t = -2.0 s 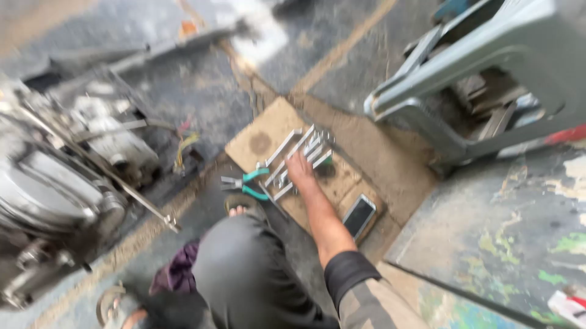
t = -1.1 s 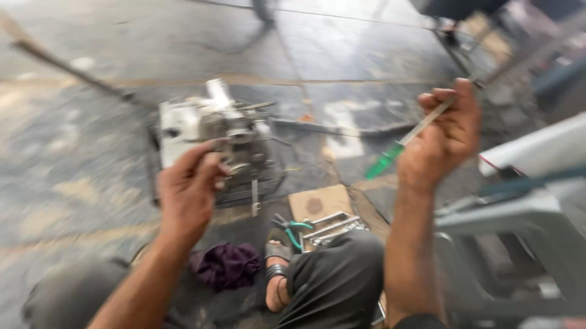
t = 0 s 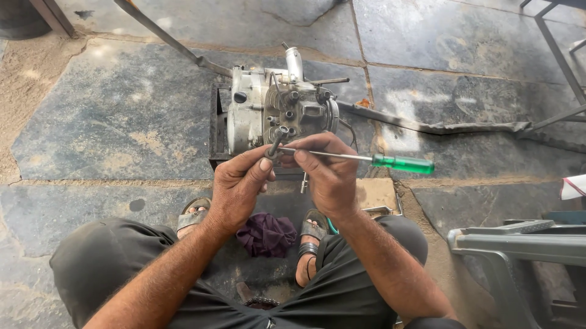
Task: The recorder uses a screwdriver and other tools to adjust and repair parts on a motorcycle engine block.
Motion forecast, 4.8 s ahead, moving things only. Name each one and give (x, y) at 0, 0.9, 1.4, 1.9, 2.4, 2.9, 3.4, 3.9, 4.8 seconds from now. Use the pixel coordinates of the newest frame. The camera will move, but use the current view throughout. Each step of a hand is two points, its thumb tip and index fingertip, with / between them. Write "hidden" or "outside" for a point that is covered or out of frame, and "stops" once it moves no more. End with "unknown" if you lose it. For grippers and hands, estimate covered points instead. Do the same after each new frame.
green-handled screwdriver: (364, 159) (357, 188) (376, 179) (375, 187) (366, 208) (359, 212) (378, 193) (373, 161) (367, 152)
long steel bolt: (273, 151) (275, 147) (282, 151) (285, 156) (275, 147) (281, 153) (274, 148) (279, 151) (281, 158)
left hand: (268, 163)/(276, 148) (273, 162)/(278, 144) (281, 166)/(283, 146) (281, 169)/(281, 148) (273, 163)/(277, 146) (277, 169)/(281, 152) (270, 164)/(276, 149) (272, 167)/(280, 153) (272, 170)/(284, 161)
right hand: (296, 155)/(296, 150) (303, 161)/(298, 156) (312, 163)/(306, 157) (305, 163)/(299, 164) (304, 170)/(304, 166) (298, 170)/(296, 168) (313, 164)/(311, 160) (315, 154)/(308, 150) (312, 156)/(305, 156)

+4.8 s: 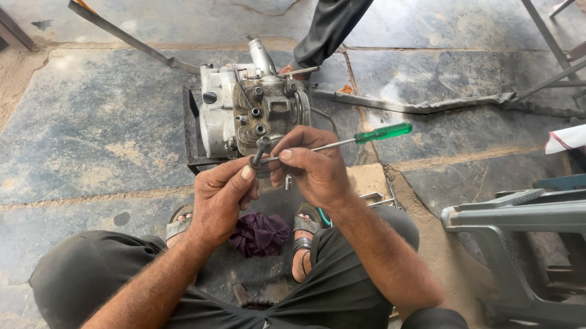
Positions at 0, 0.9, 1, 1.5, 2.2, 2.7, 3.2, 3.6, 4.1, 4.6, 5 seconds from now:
green-handled screwdriver: (344, 142) (334, 167) (339, 165) (352, 164) (346, 173) (340, 177) (346, 176) (344, 186) (336, 193) (339, 186) (335, 186)
long steel bolt: (257, 157) (253, 152) (252, 148) (256, 143) (259, 147) stops
left hand: (248, 171)/(261, 160) (247, 164)/(255, 150) (248, 161)/(255, 147) (252, 155)/(257, 141) (256, 160)/(253, 145) (254, 161)/(252, 148) (258, 162)/(255, 149) (260, 164)/(255, 150) (257, 163)/(252, 148) stops
right hand: (287, 153)/(279, 153) (268, 159)/(262, 156) (273, 156)/(267, 152) (285, 149)/(280, 145) (276, 161)/(272, 155) (274, 162)/(267, 156) (274, 159)/(269, 156) (268, 162)/(267, 159) (263, 163)/(266, 155) (260, 168)/(261, 160) (257, 173)/(258, 166)

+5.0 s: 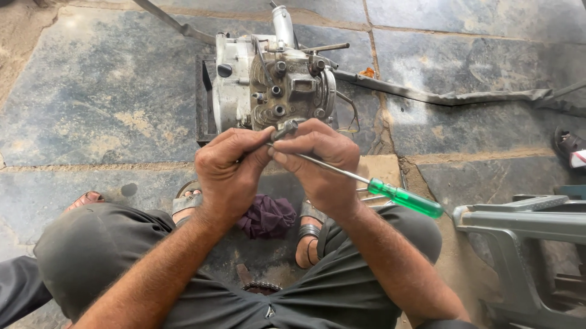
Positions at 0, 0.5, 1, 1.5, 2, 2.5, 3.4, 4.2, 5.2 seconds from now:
green-handled screwdriver: (361, 179) (371, 179) (365, 183) (376, 179) (372, 176) (364, 190) (360, 196) (362, 181) (362, 172)
long steel bolt: (281, 133) (276, 131) (276, 135) (268, 134) (274, 140) (262, 131) (271, 141) (259, 146) (276, 132)
left hand: (274, 146)/(273, 132) (273, 145)/(273, 130) (272, 147)/(275, 134) (261, 144)/(268, 127) (266, 151)/(274, 133) (257, 143)/(267, 128) (268, 150)/(276, 134) (256, 137)/(273, 129) (274, 149)/(270, 130)
right hand: (277, 157)/(279, 150) (297, 149)/(290, 144) (278, 152)/(284, 145) (292, 146)/(295, 140) (289, 153)/(288, 148) (288, 147)/(289, 142) (281, 155)/(289, 154) (293, 158)/(282, 144) (301, 142)/(297, 133)

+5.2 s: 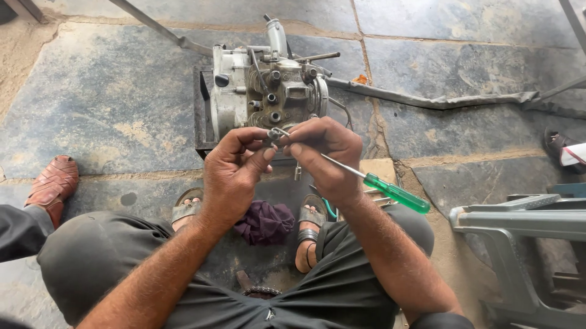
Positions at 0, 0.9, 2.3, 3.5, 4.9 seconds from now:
green-handled screwdriver: (357, 173) (330, 196) (332, 181) (339, 198) (401, 176)
long steel bolt: (274, 136) (276, 155) (298, 142) (265, 145) (272, 91)
left hand: (272, 153)/(268, 135) (270, 159)/(267, 131) (267, 150)/(265, 122) (237, 128)/(223, 98) (296, 93)/(292, 58)
right hand: (298, 146)/(294, 137) (277, 154)/(276, 146) (311, 148)/(316, 131) (294, 172)/(301, 166) (369, 123)/(380, 109)

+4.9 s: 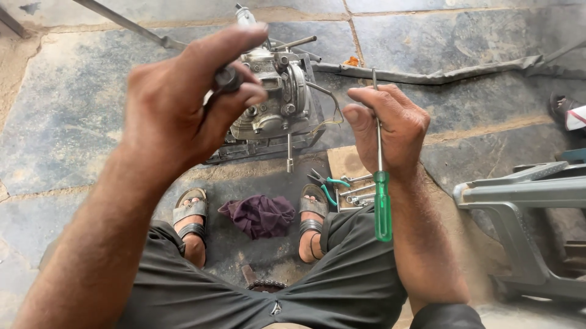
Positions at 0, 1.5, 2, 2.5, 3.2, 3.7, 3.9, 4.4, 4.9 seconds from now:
green-handled screwdriver: (380, 160) (374, 93) (340, 111) (313, 171) (313, 168) (307, 169) (320, 167) (339, 152) (348, 142)
left hand: (253, 80)/(243, 42) (247, 96)/(226, 66) (289, 126)/(244, 73) (282, 119)/(241, 75) (283, 119)/(244, 74) (280, 118)/(243, 75) (281, 119)/(245, 73) (281, 118)/(246, 73) (280, 118)/(254, 76)
right hand: (341, 106)/(354, 90) (345, 104)/(330, 128) (320, 111)/(320, 106) (301, 155)/(295, 147) (298, 147)/(293, 141) (295, 149)/(291, 143) (301, 147)/(298, 140) (319, 138)/(313, 132) (328, 129)/(323, 125)

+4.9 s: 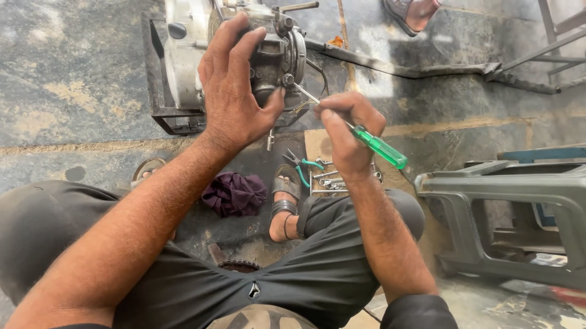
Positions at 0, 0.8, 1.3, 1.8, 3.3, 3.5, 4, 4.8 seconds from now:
green-handled screwdriver: (349, 126) (330, 142) (340, 138) (349, 128) (335, 136) (335, 136) (333, 139) (332, 139)
right hand: (329, 110)/(325, 104) (307, 115)/(313, 115) (314, 112)/(321, 112) (320, 109)/(322, 109) (309, 111)/(312, 113) stops

